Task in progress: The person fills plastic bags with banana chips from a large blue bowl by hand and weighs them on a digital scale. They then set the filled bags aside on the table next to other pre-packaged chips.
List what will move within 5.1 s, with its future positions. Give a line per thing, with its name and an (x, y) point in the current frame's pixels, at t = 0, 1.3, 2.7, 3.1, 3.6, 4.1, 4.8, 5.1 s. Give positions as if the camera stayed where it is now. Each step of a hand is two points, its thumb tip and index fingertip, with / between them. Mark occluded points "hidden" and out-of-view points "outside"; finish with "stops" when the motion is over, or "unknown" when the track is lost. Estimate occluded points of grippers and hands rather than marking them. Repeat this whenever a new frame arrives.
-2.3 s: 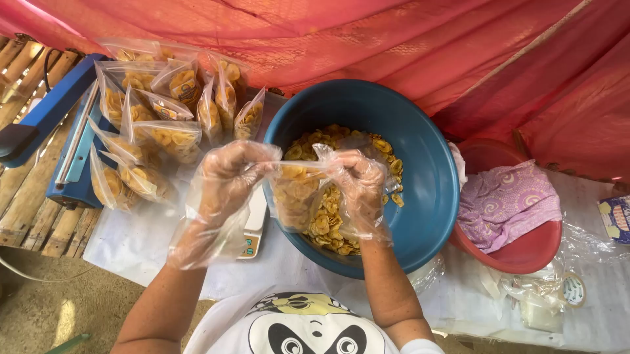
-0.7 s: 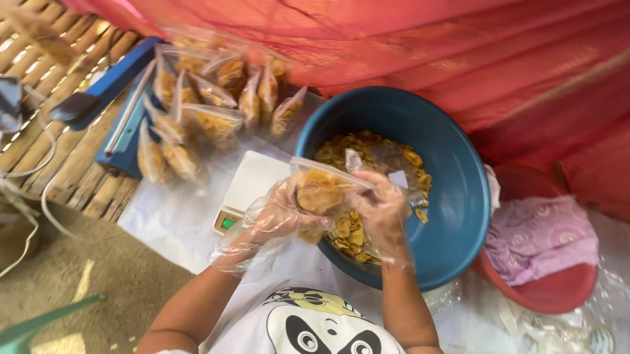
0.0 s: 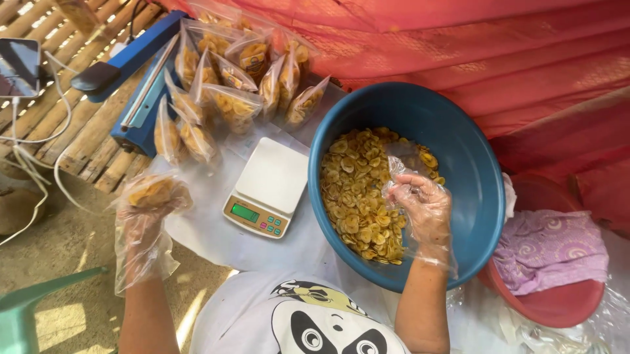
filled zip bag of banana chips: (153, 194) (187, 185) stops
clear labeled zip bag: (407, 163) (407, 163) (398, 205) (398, 203) (398, 203) (399, 204) (409, 191) (405, 189)
left hand: (175, 198)/(151, 175) (336, 175)/(335, 168) (391, 206)/(390, 199) (389, 200)/(388, 198) (392, 207)/(390, 197) (391, 209)/(389, 199) (399, 214)/(393, 213) (399, 211)/(392, 215)
right hand: (397, 190)/(399, 178) (421, 180)/(427, 185) (400, 202)/(397, 199) (393, 200)/(396, 195) (401, 199)/(397, 198) (400, 199)/(395, 199) (393, 200)/(395, 203) (395, 201)/(392, 205)

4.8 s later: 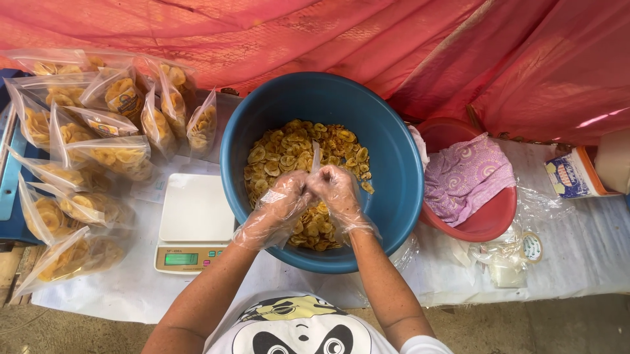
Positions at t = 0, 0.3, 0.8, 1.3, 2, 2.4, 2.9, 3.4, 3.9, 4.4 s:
clear labeled zip bag: (315, 169) (311, 169) (316, 167) (307, 171) (313, 171) (306, 168) (299, 166) (300, 173) (295, 174) (290, 184)
left hand: (318, 193)/(314, 193) (316, 190)/(313, 196) (310, 196)/(307, 190) (317, 195)/(315, 198) (317, 195)/(310, 188) (314, 187)/(308, 189) (316, 220)/(329, 155) (310, 195)/(315, 144) (313, 196)/(326, 150) (309, 219)/(339, 176)
right hand: (311, 180)/(315, 182) (314, 180)/(313, 185) (314, 187)/(317, 181) (315, 184)/(313, 192) (317, 187)/(303, 183) (311, 176)/(306, 171) (325, 172)/(320, 171) (333, 173)/(336, 168) (336, 213)/(318, 185) (318, 214)/(304, 204)

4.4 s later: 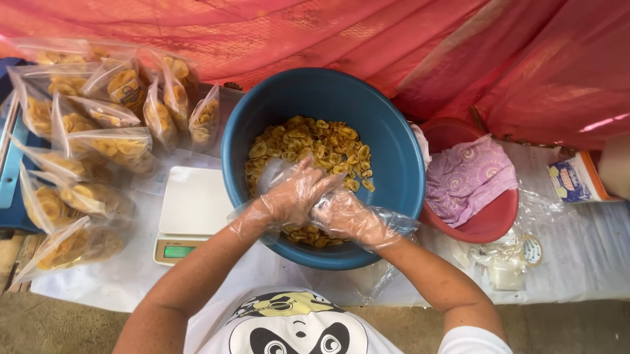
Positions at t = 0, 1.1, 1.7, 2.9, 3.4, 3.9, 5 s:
clear labeled zip bag: (291, 182) (312, 194) (306, 192) (296, 159) (300, 159) (300, 159) (300, 154)
left hand: (309, 216)/(340, 174) (296, 216)/(311, 200) (313, 197)/(336, 176) (296, 142)/(301, 142) (303, 148)/(307, 150) (304, 148)/(309, 153) (286, 135)/(269, 110)
right hand: (319, 211)/(305, 202) (349, 200)/(337, 194) (341, 181)/(328, 182) (304, 193)/(306, 171) (298, 195)/(298, 189) (298, 199)/(295, 191) (331, 176)/(323, 171)

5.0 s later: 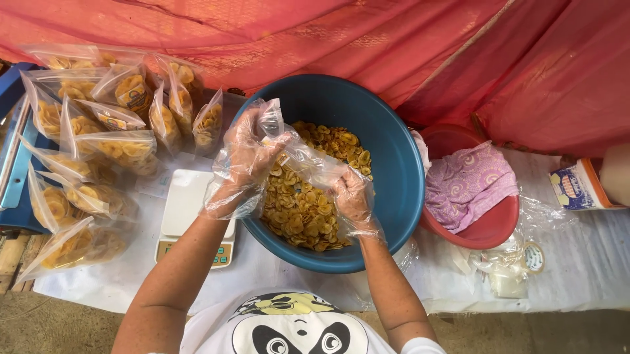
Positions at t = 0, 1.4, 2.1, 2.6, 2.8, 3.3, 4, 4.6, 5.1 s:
clear labeled zip bag: (303, 155) (300, 161) (290, 156) (300, 156) (298, 155) (292, 161) (266, 141) (275, 141) (302, 160)
left hand: (290, 136)/(274, 112) (254, 124)/(253, 139) (286, 144)/(280, 129) (315, 172)/(305, 132) (308, 173)/(297, 133) (312, 190)/(307, 143) (290, 161)/(261, 115) (294, 164)/(268, 117) (302, 185)/(298, 134)
right hand: (334, 178)/(325, 173) (340, 177)/(331, 168) (326, 190)/(319, 170) (322, 156)/(318, 145) (323, 165)/(320, 158) (313, 188)/(297, 174) (306, 166)/(306, 140) (277, 183)/(275, 174) (348, 152)/(336, 148)

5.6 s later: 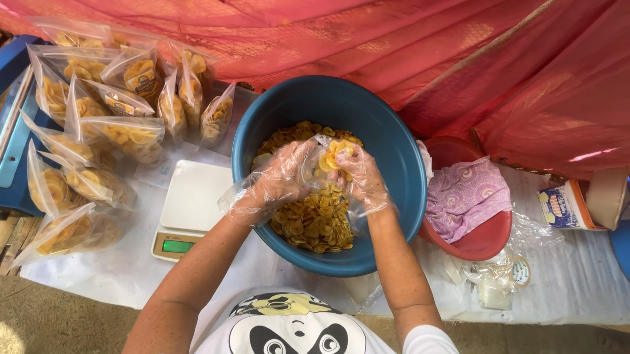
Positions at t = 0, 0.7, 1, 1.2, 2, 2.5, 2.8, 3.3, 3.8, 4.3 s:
clear labeled zip bag: (311, 163) (312, 167) (304, 158) (284, 143) (299, 150) (312, 163) (311, 158) (307, 154) (290, 144) (298, 147)
handful of banana chips: hidden hidden hidden hidden (327, 174) (328, 165) (322, 159) hidden hidden hidden
left hand: (308, 189)/(314, 142) (316, 196)/(315, 141) (308, 180)/(301, 130) (305, 156)/(271, 114) (305, 171)/(293, 122) (315, 180)/(312, 133) (311, 181)/(308, 131) (310, 180)/(304, 129) (307, 161)/(281, 120) (309, 166)/(291, 121)
right hand: (339, 154)/(334, 147) (332, 154)/(329, 141) (329, 139)/(331, 126) (320, 172)/(313, 172) (320, 183)/(323, 182) (326, 163)/(327, 159) (331, 154)/(327, 149) (323, 156)/(318, 137) (300, 203)/(296, 182) (293, 205)/(287, 188)

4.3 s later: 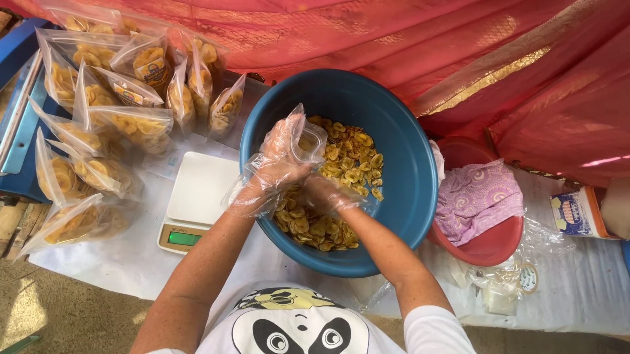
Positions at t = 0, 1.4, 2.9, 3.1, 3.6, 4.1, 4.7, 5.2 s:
clear labeled zip bag: (306, 143) (321, 160) (310, 149) (310, 147) (321, 160) (319, 162) (298, 139) (292, 139)
handful of banana chips: hidden hidden hidden (314, 191) (349, 162) (337, 168) (297, 138) (291, 139)
left hand: (317, 163)/(301, 117) (321, 182)/(323, 129) (318, 163)/(305, 120) (317, 167)/(306, 122) (317, 186)/(323, 133) (318, 184)/(322, 135) (316, 152)/(285, 103) (306, 152)/(281, 105)
right hand: (298, 200)/(292, 183) (332, 154)/(332, 152) (297, 210)/(291, 194) (310, 195)/(303, 190) (354, 146)/(349, 143) (337, 172)/(334, 150) (332, 182)/(329, 178) (294, 169)/(293, 166)

